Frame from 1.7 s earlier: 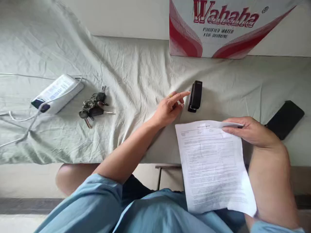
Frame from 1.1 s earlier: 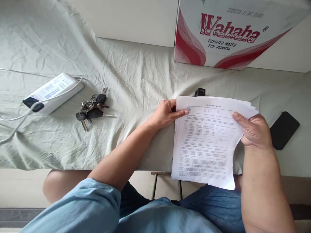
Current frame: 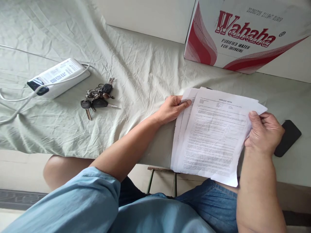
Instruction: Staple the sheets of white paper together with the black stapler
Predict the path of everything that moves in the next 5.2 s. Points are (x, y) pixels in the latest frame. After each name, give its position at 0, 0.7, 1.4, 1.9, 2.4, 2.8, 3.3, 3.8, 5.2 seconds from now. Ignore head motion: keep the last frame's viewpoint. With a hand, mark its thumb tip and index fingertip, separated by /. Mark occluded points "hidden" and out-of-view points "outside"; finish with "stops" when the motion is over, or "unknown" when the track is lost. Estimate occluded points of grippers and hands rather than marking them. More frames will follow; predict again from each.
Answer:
stack of white printed sheets: (212, 135) (212, 135) (210, 107) (246, 63) (244, 96) (239, 103) (204, 146) (206, 158) (210, 154)
left hand: (197, 101)/(187, 111) (193, 96)/(190, 108) (182, 83)/(181, 89) (179, 84)/(179, 79) (182, 99)/(180, 93) (188, 102)/(181, 100) (187, 123)/(178, 123) (188, 122)/(186, 123) (185, 112)/(201, 111)
right hand: (248, 111)/(254, 113) (251, 111)/(257, 115) (273, 112)/(245, 110) (249, 116)/(257, 113) (255, 127)/(276, 104) (245, 123)/(255, 110) (242, 126)/(236, 111) (216, 129)/(216, 128) (224, 125)/(225, 123)

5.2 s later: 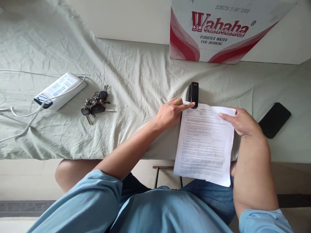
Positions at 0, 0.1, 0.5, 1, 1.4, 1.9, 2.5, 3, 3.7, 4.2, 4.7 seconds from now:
stack of white printed sheets: (205, 144) (205, 146) (204, 133) (199, 119) (201, 116) (200, 116) (203, 112) (203, 115) (200, 96) (191, 72) (227, 75)
black stapler: (193, 95) (194, 94) (195, 87) stops
left hand: (178, 108)/(193, 105) (179, 107)/(192, 101) (180, 91)/(179, 109) (184, 95)/(173, 100) (174, 85)/(174, 93) (180, 91)/(183, 97) (174, 86)/(181, 92) (183, 96)/(184, 97) (172, 86)/(172, 87) (160, 78)/(161, 74) (167, 88)/(162, 86)
right hand: (215, 115)/(217, 113) (214, 118)/(215, 117) (222, 107)/(227, 107) (218, 106)/(223, 102) (226, 101)/(230, 101) (226, 99)/(232, 101) (237, 100)/(243, 101) (233, 99)/(240, 102) (226, 102)/(226, 98) (206, 113)/(212, 103) (249, 112)/(263, 88)

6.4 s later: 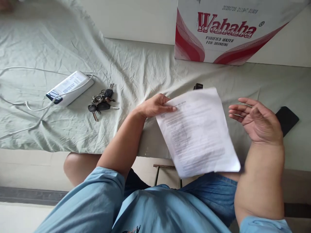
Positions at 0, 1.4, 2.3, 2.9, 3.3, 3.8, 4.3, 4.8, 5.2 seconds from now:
stack of white printed sheets: (198, 133) (209, 150) (208, 137) (203, 133) (200, 131) (202, 125) (200, 128) (198, 127) (186, 76)
black stapler: (198, 87) (197, 96) (202, 87) (202, 87) (202, 87) (202, 87) (202, 87) (202, 87) hidden
left hand: (180, 112)/(170, 114) (179, 108)/(194, 106) (185, 102)/(180, 112) (186, 101)/(181, 108) (185, 99)/(184, 107) (181, 95)/(177, 106) (180, 93)/(177, 106) (187, 107)/(185, 106) (158, 78)/(162, 78)
right hand: (246, 107)/(237, 100) (220, 114)/(225, 115) (221, 112)/(227, 111) (228, 106)/(231, 106) (227, 105)/(232, 108) (239, 101)/(246, 106) (227, 103)/(236, 105) (226, 100)/(233, 103) (240, 98)/(228, 99)

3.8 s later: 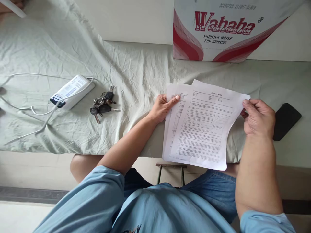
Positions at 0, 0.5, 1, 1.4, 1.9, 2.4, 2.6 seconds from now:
stack of white printed sheets: (202, 124) (200, 127) (198, 126) (185, 76) (228, 61) (216, 100) (222, 93)
left hand: (180, 95)/(177, 106) (180, 94)/(177, 106) (187, 107)/(185, 106) (158, 80)/(161, 79) (158, 90)/(158, 90) (169, 103)/(166, 96) (172, 105)/(168, 95)
right hand: (240, 100)/(247, 104) (227, 102)/(236, 104) (226, 99)/(233, 102) (239, 97)/(228, 98) (236, 107)/(247, 99) (226, 110)/(239, 100) (225, 111)/(235, 99)

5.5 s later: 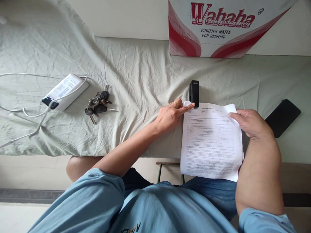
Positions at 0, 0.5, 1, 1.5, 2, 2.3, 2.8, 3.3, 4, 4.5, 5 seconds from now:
stack of white printed sheets: (212, 141) (210, 151) (205, 132) (202, 122) (201, 120) (201, 121) (204, 118) (204, 118) (184, 72) (230, 68) (224, 88)
left hand: (179, 111)/(192, 106) (182, 109)/(189, 97) (189, 111)/(183, 111) (173, 90)/(174, 98) (167, 87)/(175, 95) (174, 93)/(180, 97) (179, 95)/(182, 98) (178, 94)/(182, 98) (154, 80)/(156, 77) (153, 81)/(153, 74) (162, 98)/(159, 95)

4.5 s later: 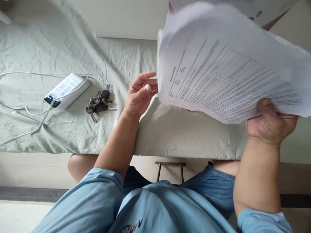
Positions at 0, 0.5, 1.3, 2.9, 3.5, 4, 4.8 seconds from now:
stack of white printed sheets: (228, 68) (222, 88) (218, 87) (204, 144) (206, 140) (208, 139) (205, 140)
left hand: (152, 80)/(152, 73) (161, 97)/(158, 94) (168, 93)/(166, 100) (182, 105)/(183, 108) (193, 104)/(199, 96) (191, 103)/(200, 99) (184, 91)/(186, 97)
right hand: (254, 108)/(269, 87) (246, 113)/(267, 83) (228, 111)/(233, 94) (213, 109)/(216, 112) (218, 104)/(220, 108) (220, 104)/(222, 108) (220, 111)/(222, 111)

